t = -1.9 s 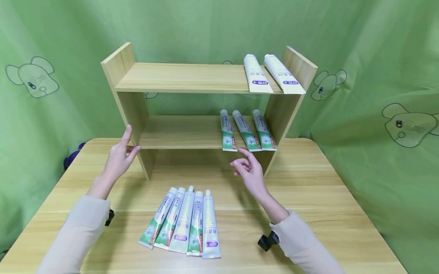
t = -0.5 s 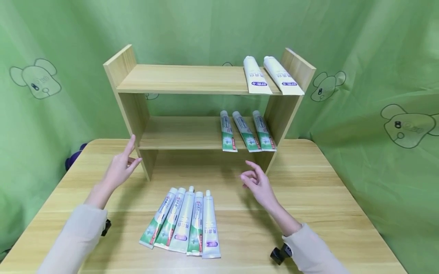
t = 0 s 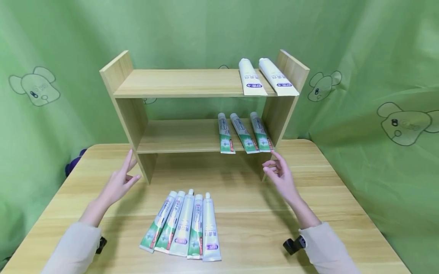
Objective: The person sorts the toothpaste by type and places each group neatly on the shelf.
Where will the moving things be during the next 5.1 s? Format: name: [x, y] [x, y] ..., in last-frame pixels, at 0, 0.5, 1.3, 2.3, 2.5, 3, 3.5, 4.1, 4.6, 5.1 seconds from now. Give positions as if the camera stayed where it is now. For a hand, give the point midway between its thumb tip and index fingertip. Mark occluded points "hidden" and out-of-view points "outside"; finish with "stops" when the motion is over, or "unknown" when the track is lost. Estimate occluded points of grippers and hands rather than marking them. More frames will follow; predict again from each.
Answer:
left hand: [148, 162] [150, 177] [159, 193] [163, 205] [164, 206] [168, 212] [170, 213] stops
right hand: [277, 159] [289, 151] [288, 138] [288, 135] [288, 136] [288, 135] [288, 134] [293, 124] stops

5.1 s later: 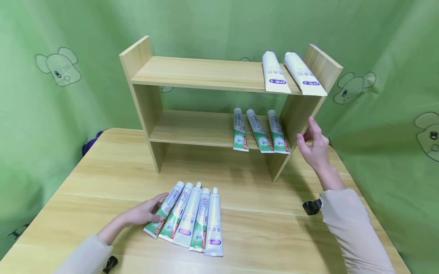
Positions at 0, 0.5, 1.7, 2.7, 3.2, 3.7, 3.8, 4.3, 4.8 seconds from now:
green and white toothpaste tube: [165, 209] [163, 211] [191, 175] [203, 151] [206, 149] [206, 149] [206, 149] [208, 148] [210, 144]
left hand: [179, 204] [174, 207] [199, 174] [210, 151] [212, 153] [212, 159] [212, 159] [215, 158] [217, 153]

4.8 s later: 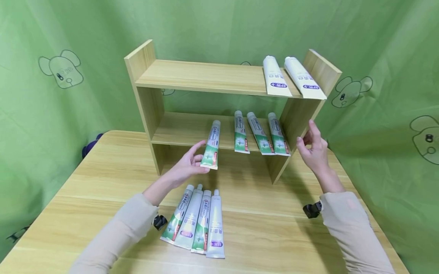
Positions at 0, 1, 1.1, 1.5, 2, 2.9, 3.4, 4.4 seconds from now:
green and white toothpaste tube: [212, 145] [215, 137] [216, 136] [217, 135] [220, 133] stops
left hand: [218, 155] [221, 150] [222, 150] [224, 149] [226, 147] [229, 146] [226, 150] [208, 176]

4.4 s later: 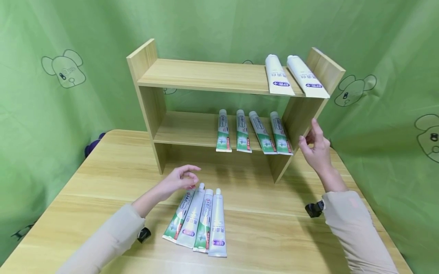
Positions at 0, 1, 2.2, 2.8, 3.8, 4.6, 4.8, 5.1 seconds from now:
left hand: [210, 175] [199, 191] [193, 200] [194, 204] [193, 208] [189, 209] stops

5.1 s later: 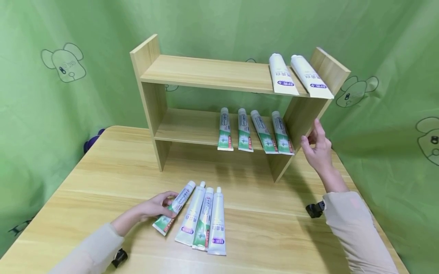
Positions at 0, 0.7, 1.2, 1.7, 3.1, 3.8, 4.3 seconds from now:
green and white toothpaste tube: [174, 208] [176, 192] [179, 181] [184, 173] [199, 159] [203, 149] [204, 145]
left hand: [188, 204] [189, 189] [193, 178] [197, 171] [212, 156] stops

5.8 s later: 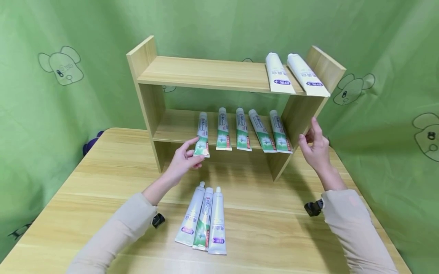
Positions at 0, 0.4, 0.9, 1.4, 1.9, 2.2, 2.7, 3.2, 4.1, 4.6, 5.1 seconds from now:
left hand: [212, 147] [213, 146] [214, 143] [214, 141] [215, 140] [213, 144] [208, 154] [203, 164] [206, 182] [203, 188] [205, 196]

